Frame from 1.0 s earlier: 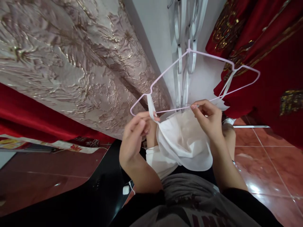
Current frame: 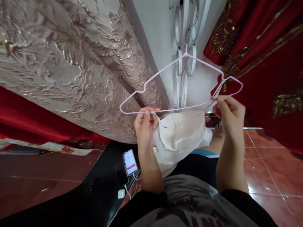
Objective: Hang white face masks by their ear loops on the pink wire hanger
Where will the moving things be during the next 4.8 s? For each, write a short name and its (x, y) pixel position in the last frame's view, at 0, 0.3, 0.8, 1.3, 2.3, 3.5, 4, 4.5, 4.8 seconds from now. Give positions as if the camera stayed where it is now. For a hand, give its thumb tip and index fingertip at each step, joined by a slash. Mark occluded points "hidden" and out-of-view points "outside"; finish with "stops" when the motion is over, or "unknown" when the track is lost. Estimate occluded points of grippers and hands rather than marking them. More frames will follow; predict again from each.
pink wire hanger: (184, 85) (184, 84) (179, 82) (187, 74) (185, 82) (191, 83) (188, 83) stops
white fabric piece with loop straps: (180, 134) (182, 133) (192, 135) (189, 133) (182, 137) (178, 139) (178, 136) (192, 130) (183, 136)
left hand: (149, 107)/(152, 111) (147, 107)/(152, 111) (150, 108)/(151, 115) (148, 98)/(153, 99) (153, 105)/(158, 106) (150, 92)/(141, 82) (137, 97)/(138, 98) (136, 100)/(139, 105) (140, 101)/(141, 107)
right hand: (217, 98)/(214, 98) (228, 86)/(225, 79) (232, 99)/(247, 89) (234, 98)/(246, 86) (192, 110)/(195, 98) (194, 112)/(199, 99) (192, 114)/(197, 102) (231, 97)/(246, 88) (230, 89)/(237, 74)

